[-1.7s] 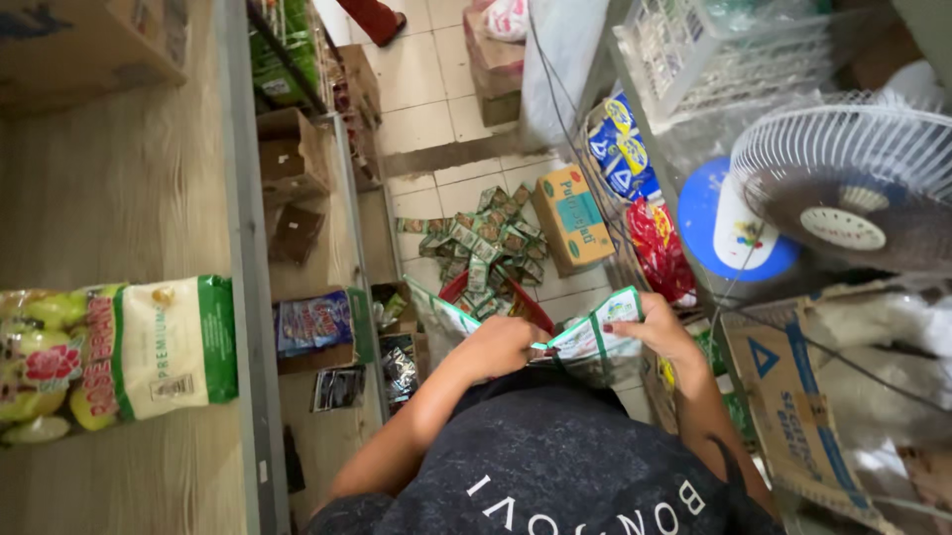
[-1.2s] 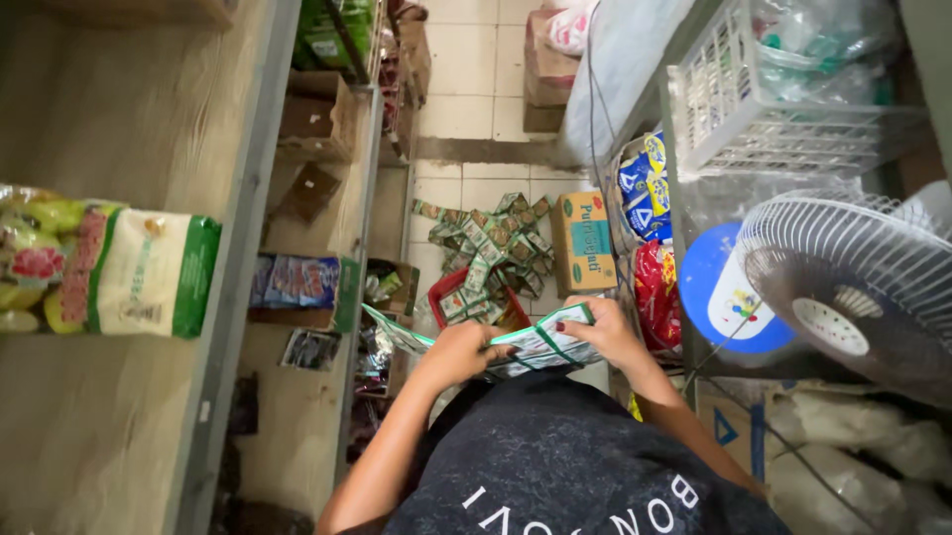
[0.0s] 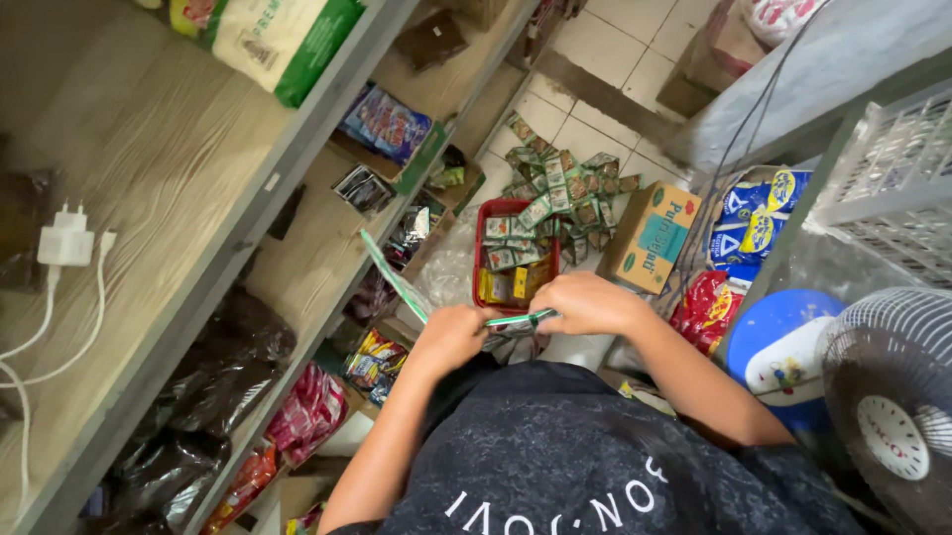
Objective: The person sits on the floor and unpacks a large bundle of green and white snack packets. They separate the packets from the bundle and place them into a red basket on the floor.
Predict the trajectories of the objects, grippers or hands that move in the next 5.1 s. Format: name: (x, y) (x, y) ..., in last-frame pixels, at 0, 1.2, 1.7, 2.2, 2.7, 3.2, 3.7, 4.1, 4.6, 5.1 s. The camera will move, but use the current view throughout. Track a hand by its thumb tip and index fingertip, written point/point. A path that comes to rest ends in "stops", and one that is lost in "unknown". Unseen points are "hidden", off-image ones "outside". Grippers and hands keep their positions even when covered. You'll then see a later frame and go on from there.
sheet of green and white sachets: (503, 325) (407, 328) (414, 305) (420, 307) (430, 312) (431, 315) (430, 313) (419, 316) (393, 316) (377, 289)
left hand: (486, 332)/(500, 320) (391, 336)/(396, 320) (398, 316)/(392, 320) (396, 316)/(403, 305) (405, 321)/(413, 308) (403, 322)/(406, 313) (400, 323)/(406, 309) (382, 346)/(389, 328) (327, 375)/(323, 372) (305, 353)/(310, 347)
right hand: (543, 334)/(540, 323) (439, 329)/(433, 315) (454, 283)/(447, 277) (460, 270)/(453, 263) (463, 267)/(454, 259) (468, 275)/(455, 266) (466, 273)/(455, 261) (488, 274)/(481, 262) (485, 267)/(485, 263) (482, 228)/(482, 227)

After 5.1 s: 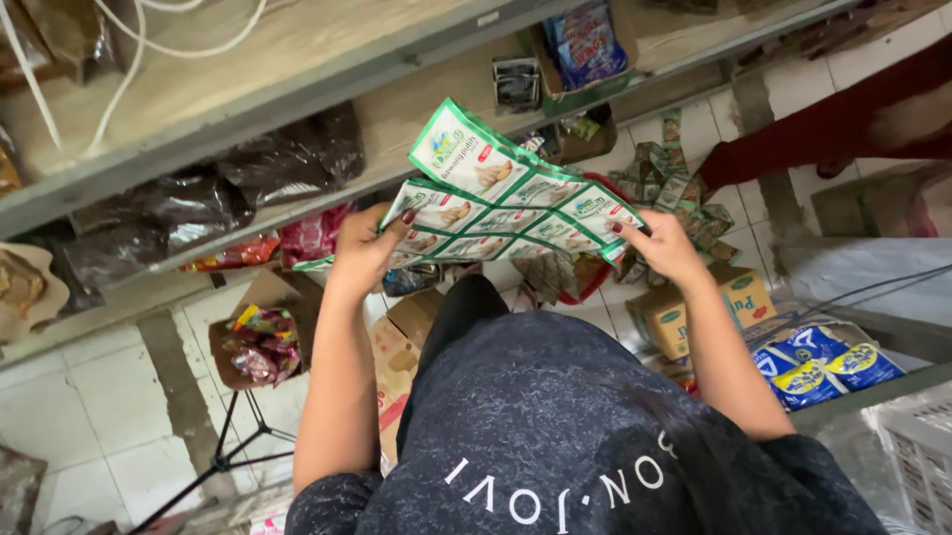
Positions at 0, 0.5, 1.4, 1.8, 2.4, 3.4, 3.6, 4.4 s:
sheet of green and white sachets: (495, 211) (481, 207) (500, 217) (548, 199) (568, 199) (542, 228) (539, 221) (633, 230)
left hand: (407, 221)/(411, 218) (401, 166)/(407, 170) (452, 183)/(460, 182) (485, 177)/(494, 183) (501, 185)/(514, 189) (507, 208)/(515, 218) (507, 202)/(519, 210) (542, 174)/(551, 183)
right hand: (616, 228)/(614, 227) (630, 203)/(624, 194) (598, 263)/(608, 247) (687, 207)/(785, 178) (707, 182)/(838, 151) (631, 261)/(681, 227) (607, 274)/(620, 254) (787, 280)/(785, 273)

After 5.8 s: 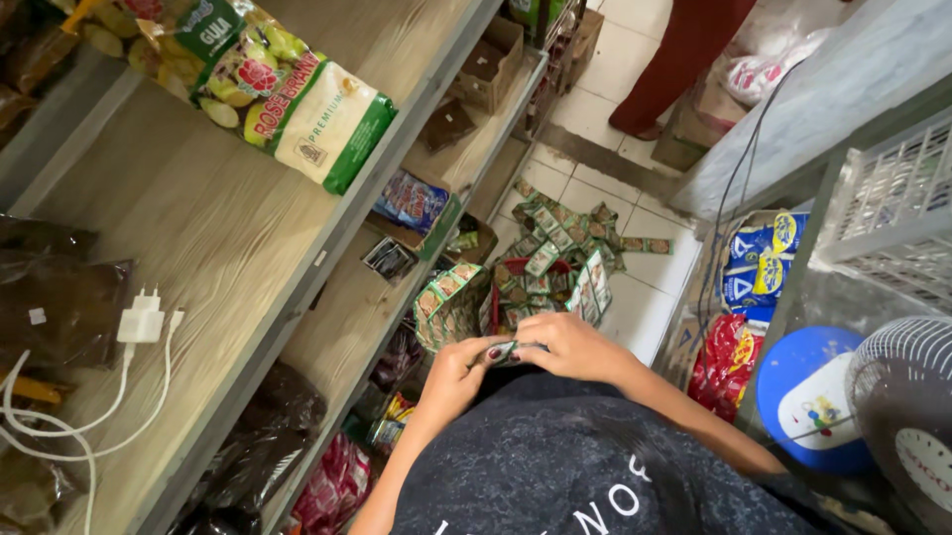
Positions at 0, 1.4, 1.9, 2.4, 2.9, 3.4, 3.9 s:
sheet of green and white sachets: (513, 334) (532, 347) (524, 347) (529, 349) (535, 350) (543, 330) (573, 291)
left hand: (490, 357)/(503, 340) (503, 358)/(506, 356) (499, 350)/(500, 360) (502, 356)/(505, 361) (480, 327)/(494, 328) (493, 352)/(490, 341) (504, 304)/(512, 300)
right hand: (520, 357)/(521, 350) (532, 362)/(528, 353) (521, 362)/(520, 355) (525, 367)/(522, 358) (518, 345)/(511, 339) (547, 353)/(542, 344) (602, 239)/(623, 181)

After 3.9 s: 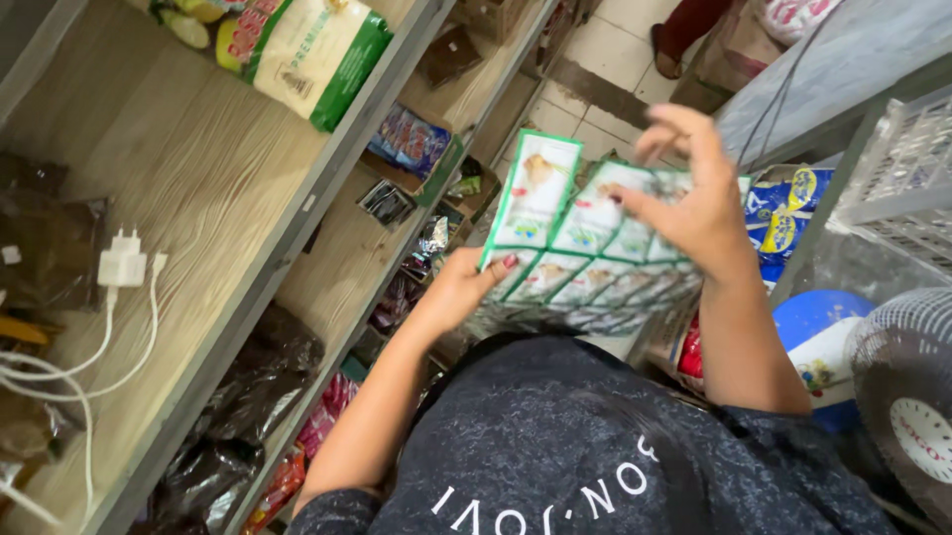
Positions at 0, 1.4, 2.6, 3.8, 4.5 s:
sheet of green and white sachets: (588, 253) (500, 283) (544, 290) (558, 286) (555, 285)
left hand: (513, 264)/(520, 260) (475, 264)/(490, 271) (508, 305)/(515, 286) (506, 312)/(514, 309) (498, 300)/(508, 294)
right hand: (625, 197)/(656, 131) (509, 278)/(506, 277) (542, 255)/(529, 222) (530, 315)/(539, 313) (531, 312)/(528, 310)

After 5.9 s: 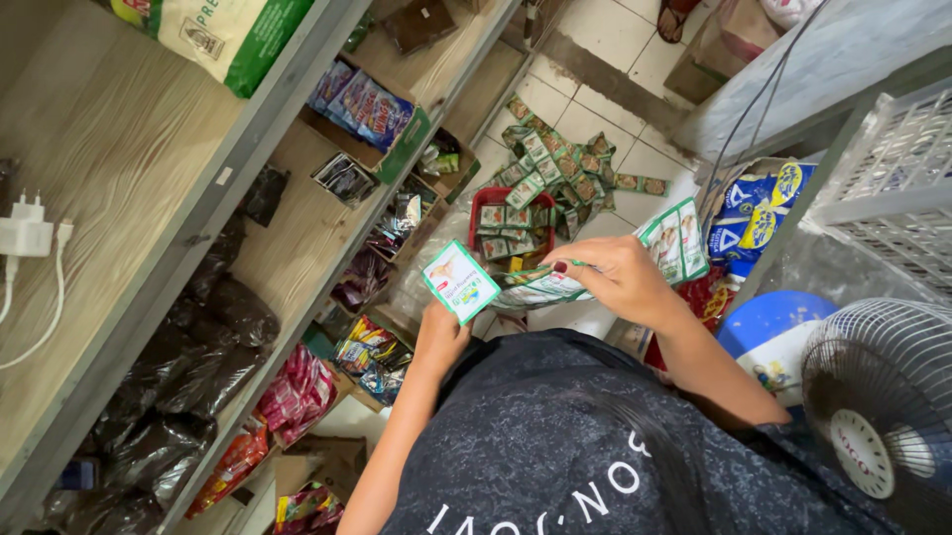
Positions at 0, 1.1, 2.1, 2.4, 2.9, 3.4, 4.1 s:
sheet of green and white sachets: (547, 282) (594, 250) (440, 220) (455, 231) (483, 226) (442, 213) (405, 230)
left hand: (472, 315)/(479, 295) (512, 286)/(513, 271) (417, 272)/(425, 267) (419, 263)/(419, 266) (425, 271)/(425, 270) (421, 249)/(421, 252) (415, 283)/(413, 279)
right hand: (563, 268)/(552, 258) (622, 225)/(618, 216) (435, 222)/(434, 185) (438, 256)/(444, 231) (456, 275)/(449, 268) (434, 233)/(429, 210) (440, 287)/(433, 250)

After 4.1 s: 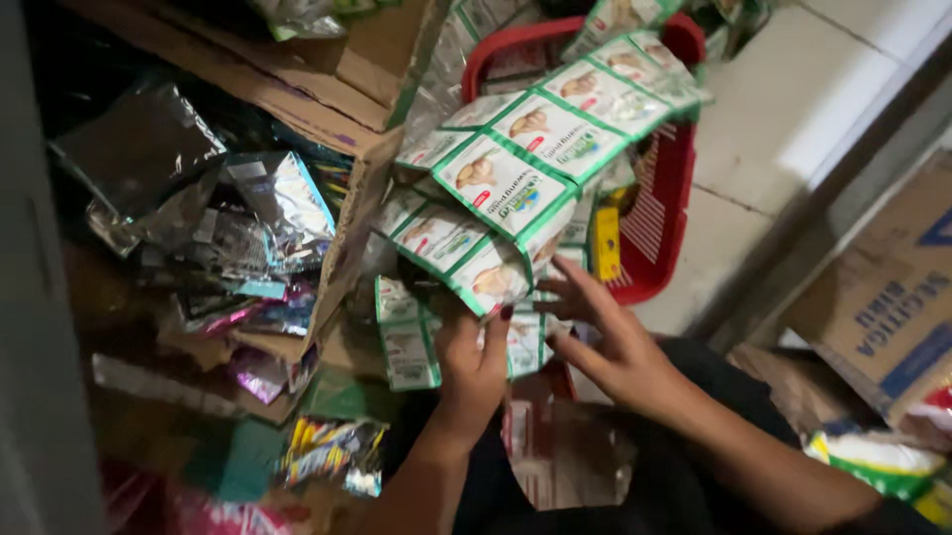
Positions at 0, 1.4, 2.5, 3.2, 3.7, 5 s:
sheet of green and white sachets: (513, 201) (500, 264) (545, 308) (571, 325) (562, 305) (567, 328)
left hand: (503, 314)/(500, 304) (399, 325)/(398, 310) (391, 316)/(391, 302) (435, 286)/(437, 275) (439, 289)/(406, 270) (538, 352)/(533, 347)
right hand: (558, 340)/(561, 259) (572, 195)/(583, 169) (652, 214)/(650, 215) (692, 318)/(684, 301) (682, 263)/(663, 253) (596, 308)/(588, 297)

